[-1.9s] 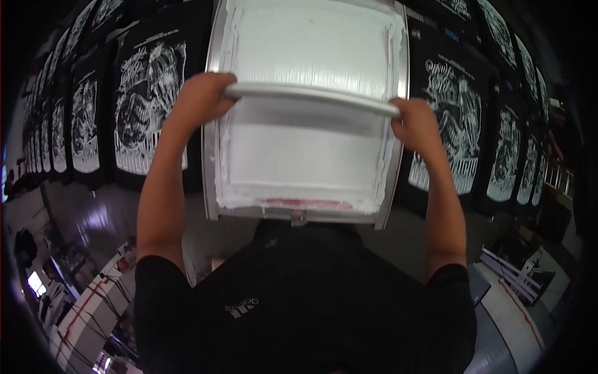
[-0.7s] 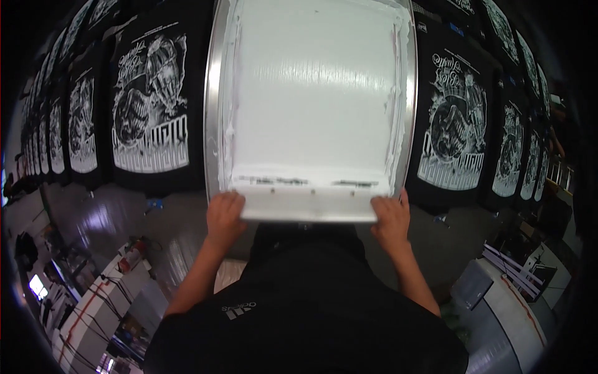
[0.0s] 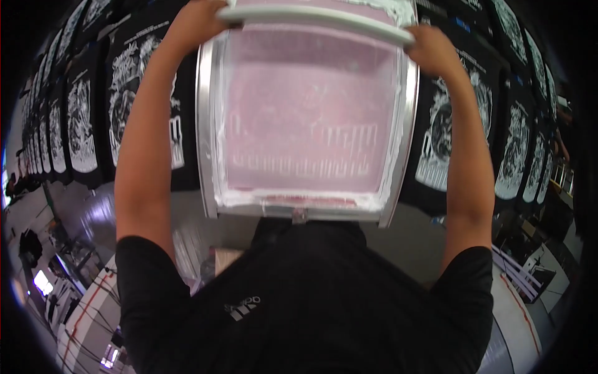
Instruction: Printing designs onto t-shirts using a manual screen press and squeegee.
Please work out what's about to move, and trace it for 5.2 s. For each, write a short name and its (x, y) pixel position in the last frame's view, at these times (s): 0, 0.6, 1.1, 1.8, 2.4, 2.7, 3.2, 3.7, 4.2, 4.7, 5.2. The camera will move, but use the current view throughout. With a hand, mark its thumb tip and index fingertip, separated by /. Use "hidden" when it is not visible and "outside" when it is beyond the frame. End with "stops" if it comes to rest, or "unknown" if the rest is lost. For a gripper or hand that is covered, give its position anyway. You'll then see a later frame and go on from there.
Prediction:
metal-handled squeegee: (316, 19) (303, 203) outside (302, 205) outside outside outside (310, 144) (299, 199) (309, 160) (441, 187)
aluminum screen printing frame: (308, 95) (308, 95) (308, 95) (308, 95) (308, 95) (308, 95) (310, 88) (312, 83) (307, 85) (309, 86) (449, 125)
left hand: (235, 29)/(225, 18) (232, 209)/(236, 196) outside (230, 214)/(233, 201) outside outside (303, 231)/(296, 238) (307, 218)/(301, 227) (299, 225)/(285, 229) (199, 153)/(203, 145) (367, 172)/(357, 160)
right hand: (411, 53)/(404, 37) (374, 219)/(370, 200) (409, 9)/outside (377, 216)/(370, 202) (403, 17)/(393, 3) outside outside (361, 152)/(346, 136) (366, 207)/(367, 196) (394, 172)/(396, 158) (486, 205)/(488, 195)

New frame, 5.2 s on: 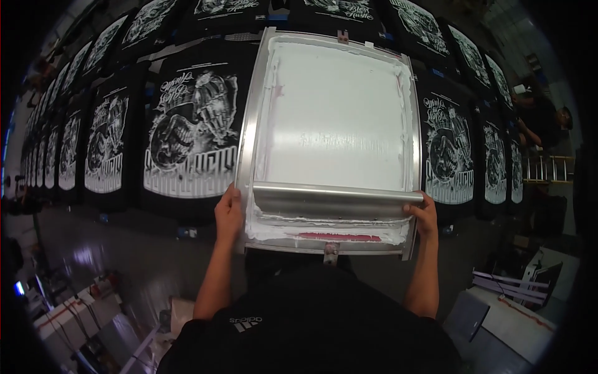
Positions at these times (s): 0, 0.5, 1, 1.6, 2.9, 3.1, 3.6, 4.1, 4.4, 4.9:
metal-handled squeegee: (336, 202) (351, 185) (345, 182) (346, 217) (351, 226) (350, 230) (347, 82) (355, 203) (350, 226) (348, 78)
left hand: (235, 190)/(234, 184) (252, 181)/(248, 178) (250, 175)/(249, 171) (294, 222)/(290, 202) (291, 235)/(296, 219) (288, 242)/(294, 227) (296, 80)/(297, 69) (288, 205)/(292, 189) (290, 240)/(294, 228) (297, 77)/(298, 64)
right hand: (404, 209)/(407, 198) (415, 188)/(415, 178) (409, 189)/(409, 177) (410, 220)/(407, 209) (407, 231)/(401, 219) (403, 237)/(398, 224) (400, 98)/(393, 86) (415, 203)/(407, 191) (403, 235)/(398, 221) (399, 96)/(393, 84)

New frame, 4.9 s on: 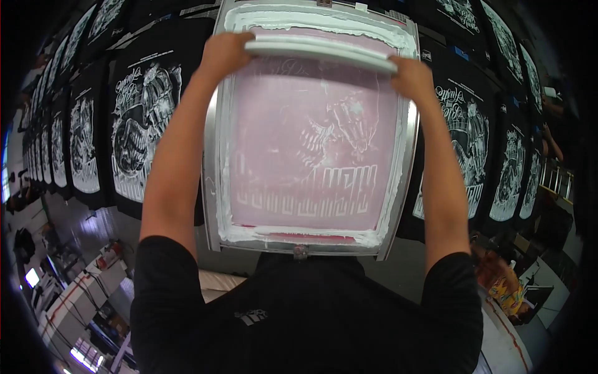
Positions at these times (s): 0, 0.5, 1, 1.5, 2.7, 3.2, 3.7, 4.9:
metal-handled squeegee: (321, 51) (306, 230) (307, 202) (322, 14) (311, 224) (304, 227) (328, 209) (444, 200)
aluminum screen printing frame: (311, 129) (311, 129) (311, 129) (311, 129) (317, 121) (306, 132) (330, 129) (445, 158)
left hand: (250, 55)/(250, 39) (230, 227)/(231, 210) (235, 206)/(241, 195) (259, 18)/(255, 1) (307, 253)/(305, 256) (287, 260)/(275, 258) (210, 204)/(211, 192) (382, 197)/(370, 185)
right hand: (397, 76)/(390, 59) (389, 233)/(380, 216) (377, 221)/(373, 202) (398, 34)/(386, 22) (352, 232)/(338, 218) (376, 239)/(376, 222) (407, 217)/(408, 205) (485, 213)/(486, 203)

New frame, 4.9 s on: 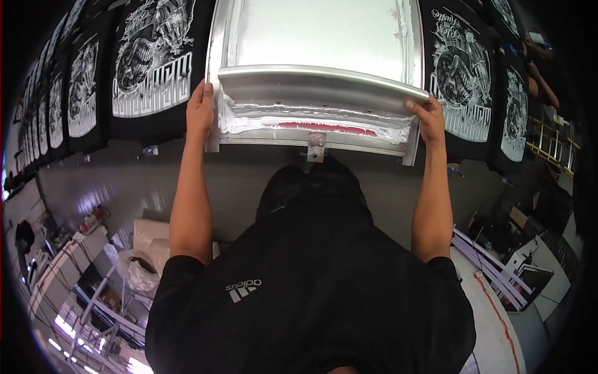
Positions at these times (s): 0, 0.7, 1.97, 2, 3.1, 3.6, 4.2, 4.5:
metal-handled squeegee: (322, 88) (323, 92) (325, 10) (324, 19) outside (323, 112) (323, 37) outside
left hand: (208, 85)/(209, 82) (212, 87)/(210, 84) (249, 17)/(254, 3) (246, 29)/(250, 15) outside (238, 117)/(240, 98) (245, 47)/(250, 31) outside
right hand: (408, 106)/(409, 93) (407, 104)/(407, 92) (396, 24)/(389, 14) (401, 38)/(393, 26) outside (412, 125)/(400, 107) (402, 67)/(393, 48) outside

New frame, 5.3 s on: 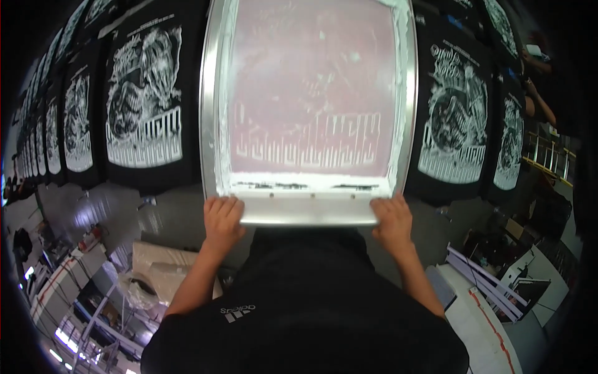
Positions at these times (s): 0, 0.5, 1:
metal-handled squeegee: (309, 206) outside outside
left hand: (236, 211)/(241, 198) outside (279, 169)/(271, 169)
right hand: (383, 215)/(376, 199) (396, 16)/(386, 4) outside

